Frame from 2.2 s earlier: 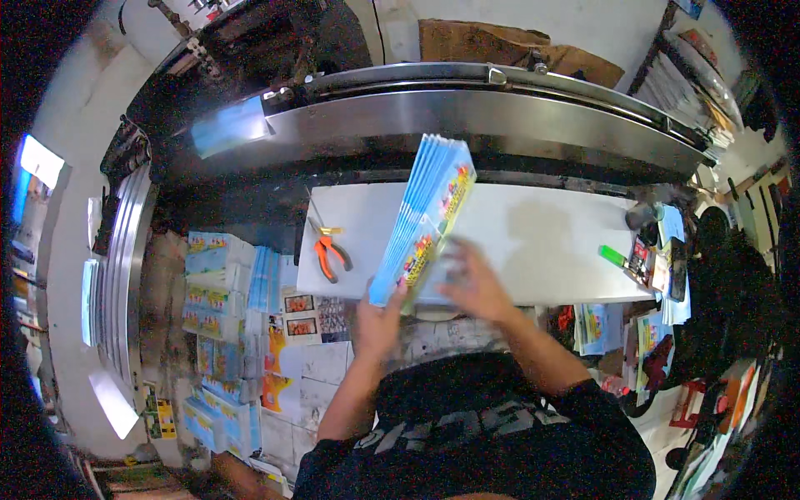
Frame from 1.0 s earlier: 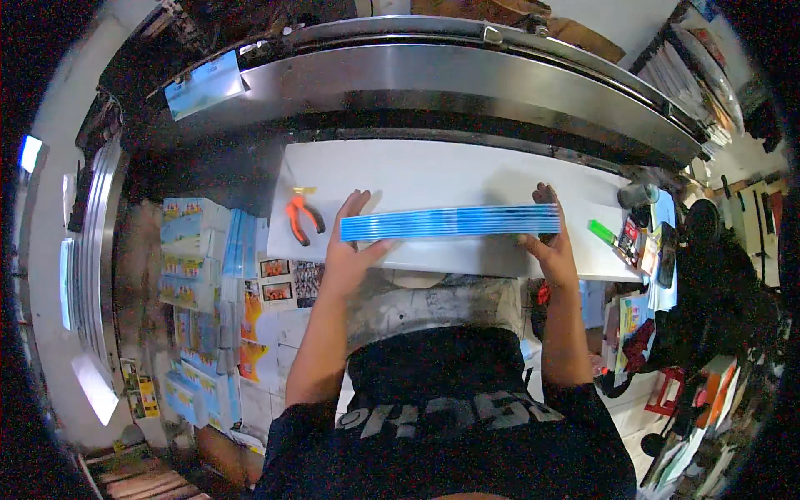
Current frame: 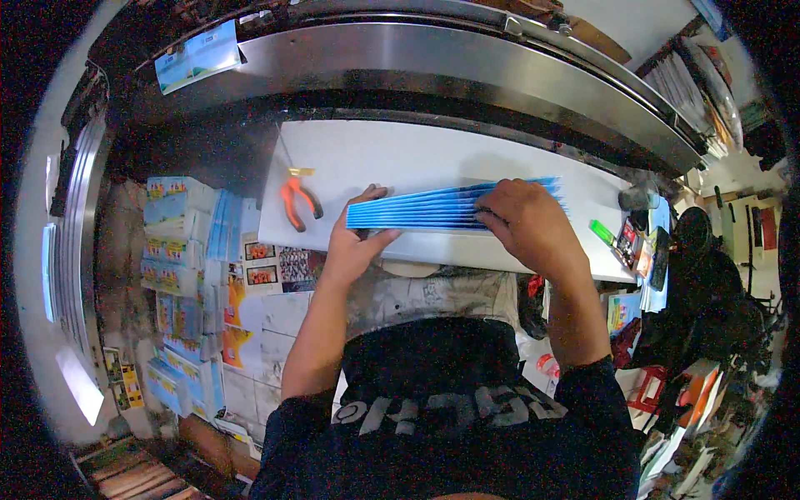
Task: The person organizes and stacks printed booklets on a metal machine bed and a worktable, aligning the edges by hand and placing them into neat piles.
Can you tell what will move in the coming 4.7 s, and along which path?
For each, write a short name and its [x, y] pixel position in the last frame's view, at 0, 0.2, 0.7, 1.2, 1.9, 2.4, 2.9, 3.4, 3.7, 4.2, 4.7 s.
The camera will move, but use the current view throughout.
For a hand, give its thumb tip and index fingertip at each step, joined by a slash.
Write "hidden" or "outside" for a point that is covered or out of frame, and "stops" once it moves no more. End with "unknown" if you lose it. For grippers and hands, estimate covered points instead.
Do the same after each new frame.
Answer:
stack of blue printed booklets: [450, 207] [450, 208] [450, 209] [451, 209] [457, 204] [453, 208] [444, 203] [457, 199] [459, 193] stops
blue and yellow booklet: hidden hidden hidden hidden [479, 157] [461, 177] [440, 178] [549, 93] [486, 236] [477, 222] [479, 226]
left hand: [396, 233]/[380, 194] [396, 233]/[381, 196] [397, 233]/[381, 195] [397, 235]/[381, 196] [391, 226]/[386, 204] [388, 226]/[382, 202] [388, 226]/[378, 193] [392, 222]/[386, 201] [388, 220]/[385, 206] stops
right hand: [484, 219]/[487, 208] [483, 222]/[484, 210] [481, 224]/[482, 206] [480, 226]/[479, 208] [505, 156]/[487, 146] [493, 188]/[483, 179] [492, 196]/[475, 178] [638, 144]/[628, 111] [522, 236]/[509, 221] [502, 227]/[490, 197] [511, 235]/[509, 219]

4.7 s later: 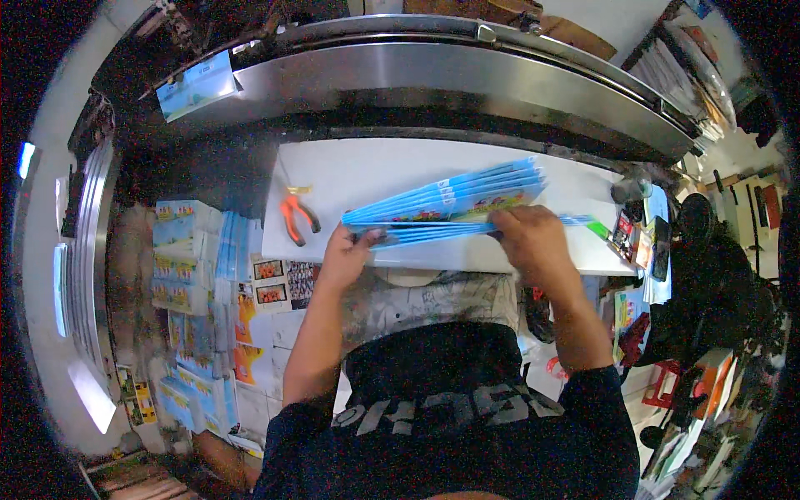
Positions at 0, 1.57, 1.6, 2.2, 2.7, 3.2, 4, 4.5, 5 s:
stack of blue printed booklets: [445, 197] [395, 168] stops
blue and yellow booklet: [469, 230] [482, 241] [481, 242] [464, 238] [462, 233] [479, 230] [468, 253] [455, 261] [439, 263]
left hand: [377, 232]/[376, 220] [400, 250]/[382, 212] [404, 252]/[387, 214] [408, 255]/[378, 207] [406, 253]/[386, 223] [400, 242]/[383, 223] [392, 236]/[375, 220] [394, 232]/[371, 213] [382, 247]/[353, 224]
right hand: [502, 236]/[497, 221] [551, 266]/[563, 224] [543, 267]/[560, 221] [534, 258]/[552, 217] [540, 255]/[549, 221] [534, 257]/[544, 230] [523, 249]/[533, 234] [499, 262]/[522, 232] [471, 281]/[462, 243]

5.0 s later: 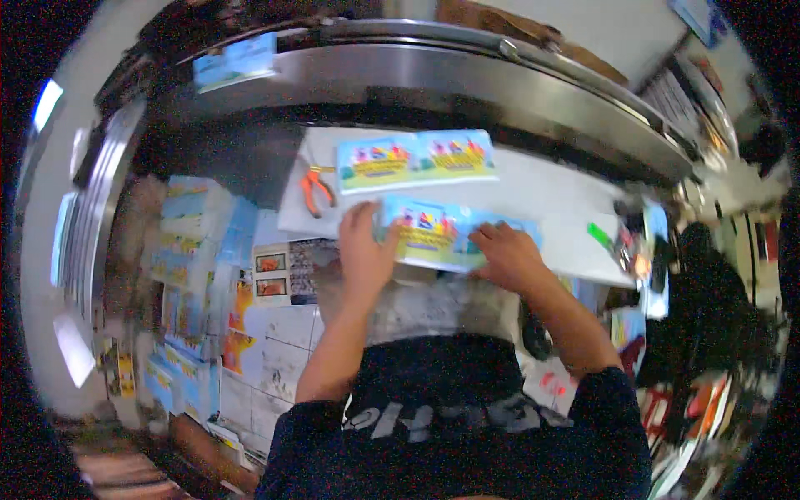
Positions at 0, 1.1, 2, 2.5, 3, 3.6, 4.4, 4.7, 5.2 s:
blue and yellow booklet: [460, 236] [470, 184] [96, 134] stops
blue and yellow booklet: hidden hidden [467, 236] [453, 229] [439, 225] outside [128, 102] stops
left hand: [401, 228]/[376, 203] [442, 275]/[435, 251] [355, 303]/[350, 283] [392, 285]/[389, 272] [395, 284]/[385, 267] [385, 281]/[380, 269] [397, 279]/[391, 274] stops
right hand: [481, 274]/[476, 236] [496, 174]/[489, 156] [443, 122]/[442, 99] [481, 274]/[476, 229] [488, 276]/[473, 225] [532, 8]/outside [490, 280]/[484, 232] [491, 276]/[483, 229] [502, 269]/[485, 231]

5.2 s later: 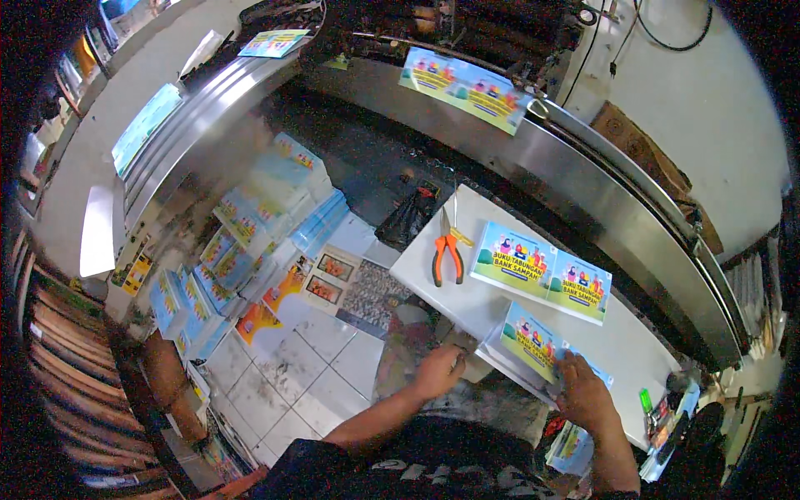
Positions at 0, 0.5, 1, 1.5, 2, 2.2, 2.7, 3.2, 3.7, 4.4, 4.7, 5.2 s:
blue and yellow booklet: [550, 352] [674, 111] [458, 87] [458, 87] [458, 87] [458, 87] [458, 87] [458, 87] [458, 87] [458, 87] hidden hidden
blue and yellow booklet: hidden [544, 361] [543, 360] [557, 346] [623, 164] [458, 83] stops
blue and yellow booklet: hidden hidden hidden hidden [546, 362] [546, 362] [548, 361] [662, 108] [427, 75] stops
left hand: [462, 362]/[460, 355] [458, 362]/[458, 351] [461, 362]/[462, 353] [462, 362]/[459, 354] [463, 357]/[461, 350] [460, 361]/[458, 353] [464, 365]/[462, 355] [461, 360]/[461, 352] [464, 362]/[465, 352] [463, 362]/[464, 352] [460, 361]/[462, 351] [301, 155]/[295, 148]
right hand: [561, 400]/[565, 362] [699, 193]/[699, 157] [552, 389]/[562, 348] [605, 354]/[603, 347] [626, 208]/[620, 184] [583, 308]/[588, 283] [544, 400]/[555, 365] [698, 174]/[695, 138] [583, 326]/[586, 301] [572, 366]/[586, 344] stops

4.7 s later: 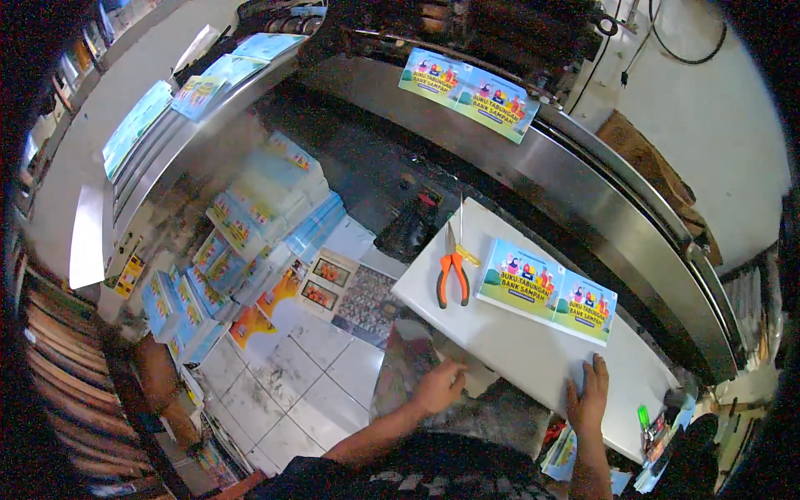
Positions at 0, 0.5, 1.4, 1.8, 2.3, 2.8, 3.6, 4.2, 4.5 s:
blue and yellow booklet: [271, 46] [271, 46] [242, 67] [207, 43] [497, 319] [596, 388] [587, 403] [558, 444] [525, 484]
left hand: [461, 377]/[463, 366] [298, 163]/[292, 155] [297, 68]/[280, 62] [202, 25]/[197, 24] [430, 241]/[419, 210] [528, 442]/[532, 413] [492, 435]/[524, 428] [493, 437]/[515, 429] [477, 449]/[493, 443]
right hand: [575, 385]/[588, 365] [574, 382]/[590, 363] [576, 389]/[589, 366] [573, 383]/[588, 363] [528, 395]/[564, 322] [589, 386]/[594, 369] [561, 423]/[582, 398] [554, 451]/[562, 436] [526, 475]/[525, 468]

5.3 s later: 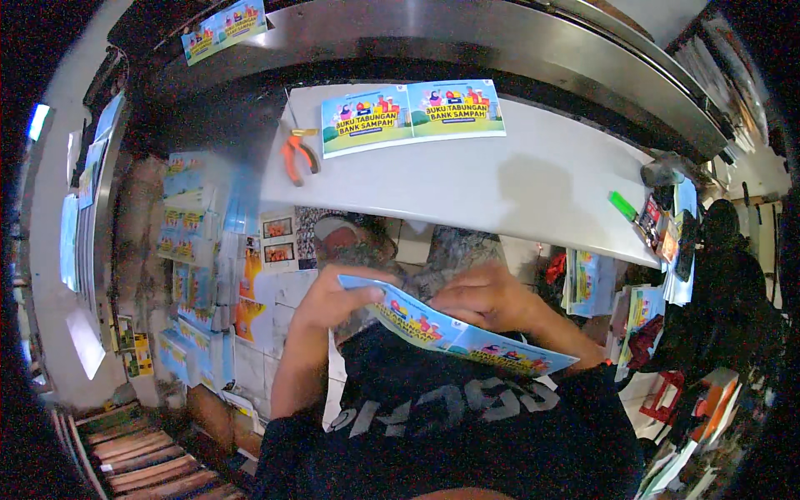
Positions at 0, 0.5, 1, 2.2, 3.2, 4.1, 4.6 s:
blue and yellow booklet: [456, 335] [453, 351] [460, 250] [464, 182] [237, 24] stops
left hand: [380, 297]/[391, 282] [378, 310]/[388, 294] [380, 237]/[377, 216] [446, 260]/[462, 234] [170, 157]/[156, 150] [294, 145]/[276, 133] [293, 146]/[275, 133]
right hand: [448, 319]/[431, 307] [437, 336]/[429, 323] [590, 181]/[612, 152] [508, 137]/[503, 124] [548, 117]/[557, 99] [548, 133]/[558, 114] [549, 133]/[558, 112]

